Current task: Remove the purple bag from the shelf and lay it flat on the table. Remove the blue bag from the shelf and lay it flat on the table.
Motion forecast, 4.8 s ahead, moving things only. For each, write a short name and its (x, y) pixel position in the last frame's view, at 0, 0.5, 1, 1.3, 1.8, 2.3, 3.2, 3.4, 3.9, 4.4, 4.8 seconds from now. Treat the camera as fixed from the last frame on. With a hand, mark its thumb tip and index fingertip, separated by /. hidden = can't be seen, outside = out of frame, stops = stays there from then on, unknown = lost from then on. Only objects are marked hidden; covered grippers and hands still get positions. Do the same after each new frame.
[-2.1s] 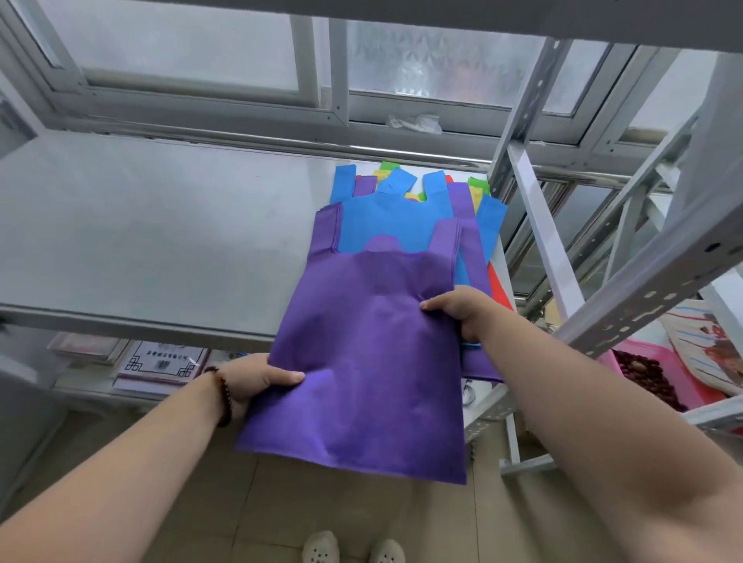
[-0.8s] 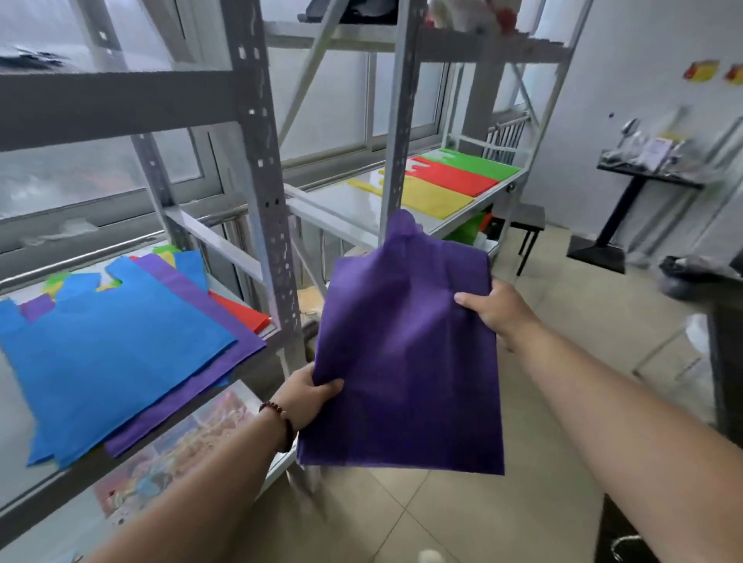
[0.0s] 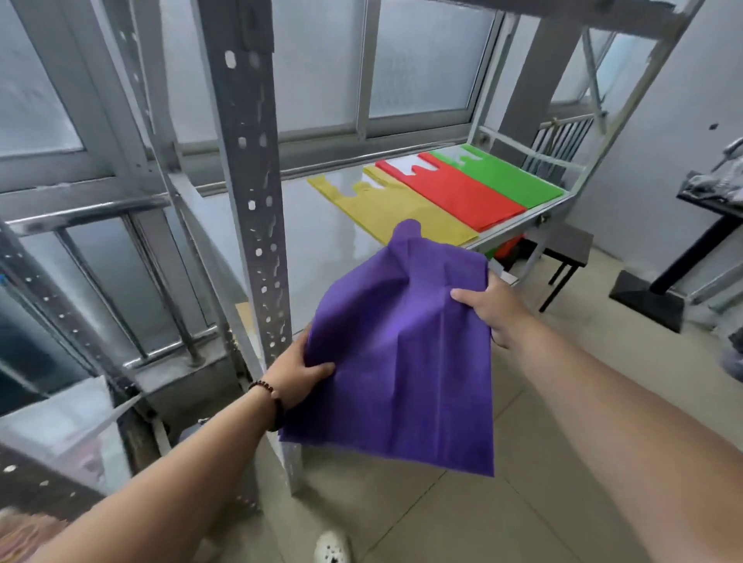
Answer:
purple fabric bag: (397, 348) (361, 228) (309, 267) (312, 265) (292, 260) stops
left hand: (335, 369)/(328, 323) (315, 251)/(287, 214) (292, 292)/(280, 295) (293, 286)/(273, 290) (287, 279)/(261, 278) (328, 328)/(295, 318) outside outside outside outside outside
right hand: (450, 290)/(456, 269) (389, 173)/(386, 153) (344, 235)/(345, 230) (351, 235)/(347, 233) (351, 217)/(346, 210) (360, 256)/(336, 237) outside outside outside outside outside

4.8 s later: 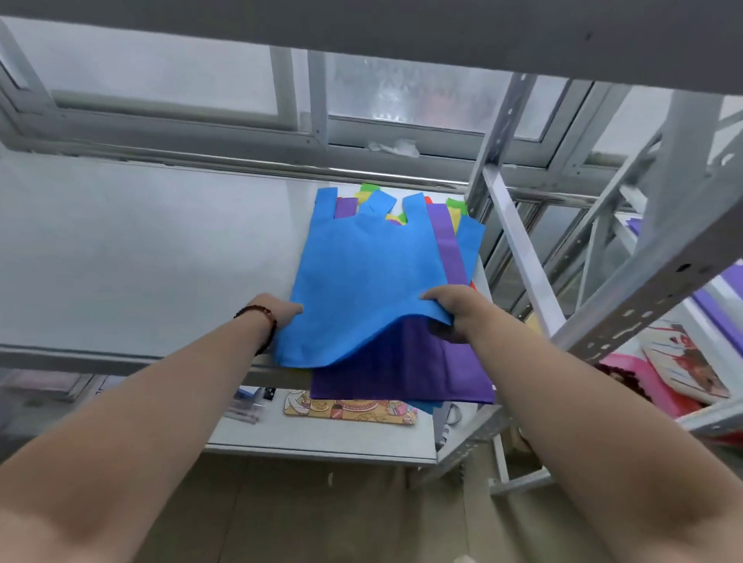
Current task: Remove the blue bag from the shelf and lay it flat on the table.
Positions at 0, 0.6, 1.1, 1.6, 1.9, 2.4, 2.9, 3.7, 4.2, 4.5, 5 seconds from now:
blue fabric bag: (366, 279) (364, 304) (359, 322) (331, 226) (236, 229) (237, 288) (218, 266) stops
purple fabric bag: (401, 360) (401, 360) (401, 360) (401, 360) (401, 360) (401, 360) (401, 360) (403, 275) (375, 343) (365, 369) (481, 426)
left hand: (301, 307)/(288, 316) (298, 331)/(307, 330) (298, 346)/(300, 341) (264, 247)/(264, 213) (156, 264)/(160, 245) (155, 316)/(158, 307) (272, 294)/(268, 285) (375, 316)/(377, 316) (311, 391)/(329, 388) (295, 419)/(312, 403) (353, 450)/(362, 441)
right hand: (418, 302)/(416, 300) (407, 299)/(400, 308) (404, 273)/(396, 277) (385, 156)/(382, 147) (284, 166)/(278, 163) (293, 262)/(300, 264) (412, 272)/(408, 277) (462, 274)/(464, 281) (421, 290)/(423, 296) (428, 297)/(417, 289) (681, 384)/(694, 359)

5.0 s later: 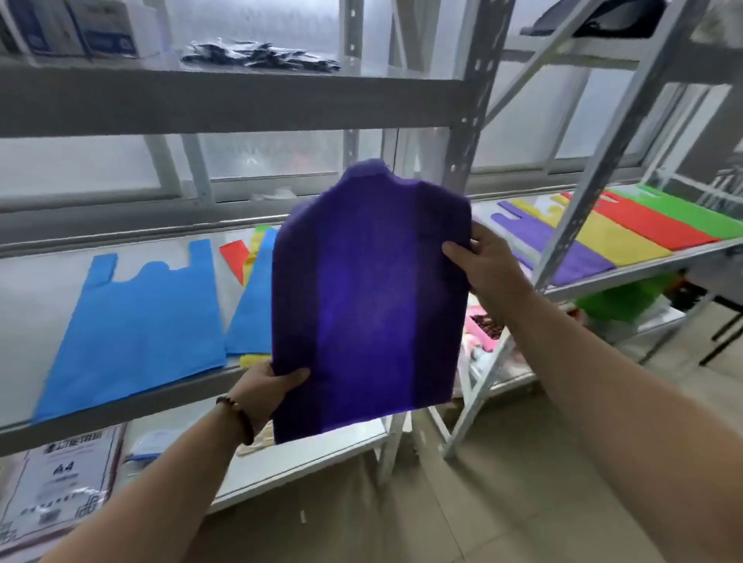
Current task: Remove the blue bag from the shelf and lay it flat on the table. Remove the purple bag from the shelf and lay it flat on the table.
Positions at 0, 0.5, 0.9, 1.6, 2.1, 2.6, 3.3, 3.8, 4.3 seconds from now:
purple fabric bag: (369, 302) (569, 316) (654, 322) (600, 268) (515, 251) (516, 270) (501, 246) stops
left hand: (308, 376)/(313, 366) (505, 354)/(514, 347) (607, 333)/(609, 316) (609, 260)/(588, 256) (536, 257)/(529, 262) (537, 272)/(547, 267) (568, 265)/(540, 259) (623, 343)/(591, 334) (560, 431)/(521, 428)
right hand: (443, 248)/(435, 229) (705, 270)/(709, 253) outside (646, 199)/(641, 191) (553, 202)/(550, 201) (554, 230)/(539, 224) (576, 231)/(559, 219) (616, 290)/(591, 280) (545, 344)/(514, 330)

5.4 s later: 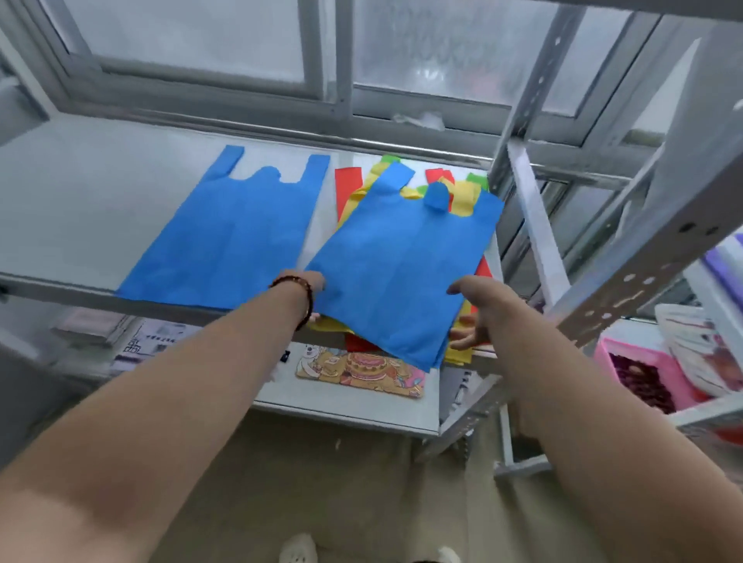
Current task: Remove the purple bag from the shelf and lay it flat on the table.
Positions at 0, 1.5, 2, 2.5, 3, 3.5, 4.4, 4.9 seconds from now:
blue fabric bag: (395, 269) (403, 186) (232, 211) (240, 243) (238, 233) stops
yellow fabric bag: (455, 342) (455, 342) (455, 342) (455, 342) (455, 342) (399, 272) (379, 287) (377, 287)
left hand: (321, 282)/(307, 279) (308, 191)/(315, 173) (145, 241)/(152, 231) (155, 253)/(166, 247) (218, 239)/(213, 226) (339, 265)/(327, 264) (314, 312)/(314, 315) (308, 298)/(312, 301)
right hand: (443, 296)/(453, 296) (457, 126)/(449, 106) (289, 186)/(280, 178) (302, 230)/(294, 222) (359, 208)/(374, 203) (466, 277)/(484, 279) (429, 243)/(430, 252) (455, 230)/(458, 221)

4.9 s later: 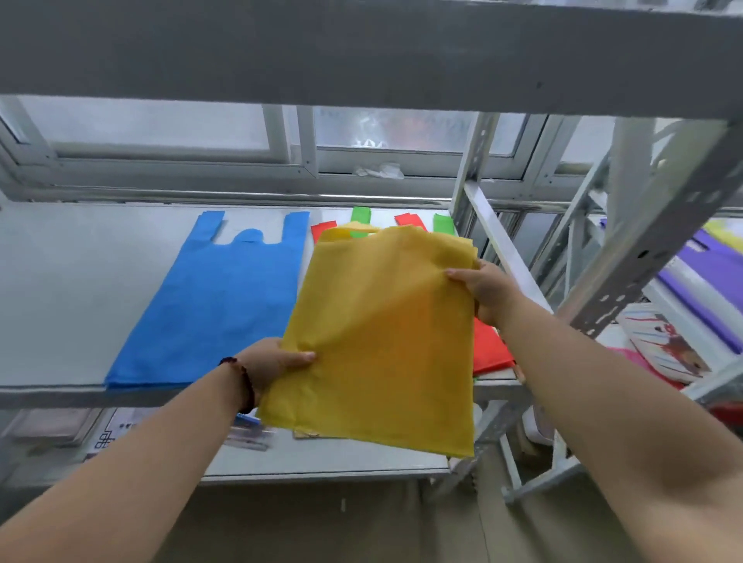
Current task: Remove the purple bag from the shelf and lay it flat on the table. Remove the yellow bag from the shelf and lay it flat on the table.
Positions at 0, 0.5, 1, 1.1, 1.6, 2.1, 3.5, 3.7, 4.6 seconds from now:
yellow fabric bag: (381, 337) outside outside outside outside outside outside stops
left hand: (316, 359)/(318, 360) outside/(405, 476) outside outside outside outside outside outside outside
right hand: (442, 273)/(442, 264) (693, 437)/(702, 403) outside outside outside outside outside outside (675, 441)/(619, 418)

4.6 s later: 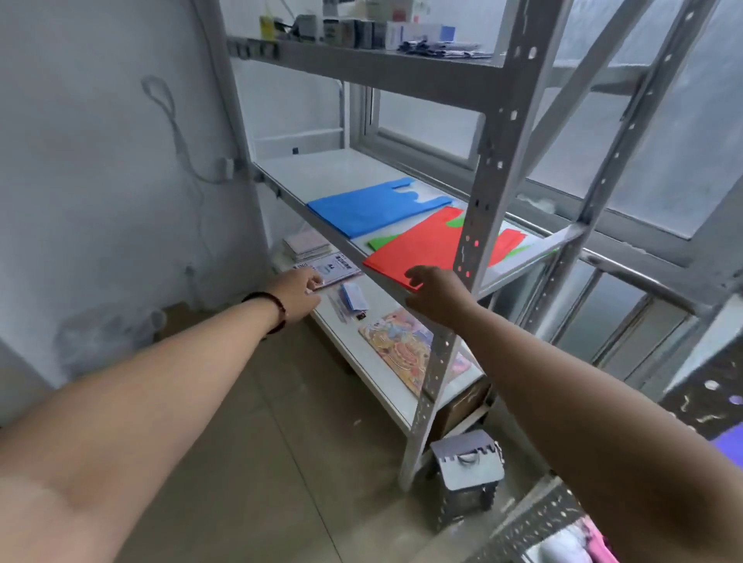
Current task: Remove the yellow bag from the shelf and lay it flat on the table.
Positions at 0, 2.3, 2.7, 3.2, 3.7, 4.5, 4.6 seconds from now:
red fabric bag: (435, 250) (386, 234) (362, 230) (386, 277) outside hidden hidden
left hand: (318, 295)/(322, 281) (353, 237)/(361, 241) (331, 245)/(343, 253) (366, 304)/(370, 303) (523, 480)/(530, 481) outside outside
right hand: (412, 296)/(405, 276) (441, 245)/(439, 240) (429, 216)/(429, 207) (485, 273)/(479, 253) outside unknown

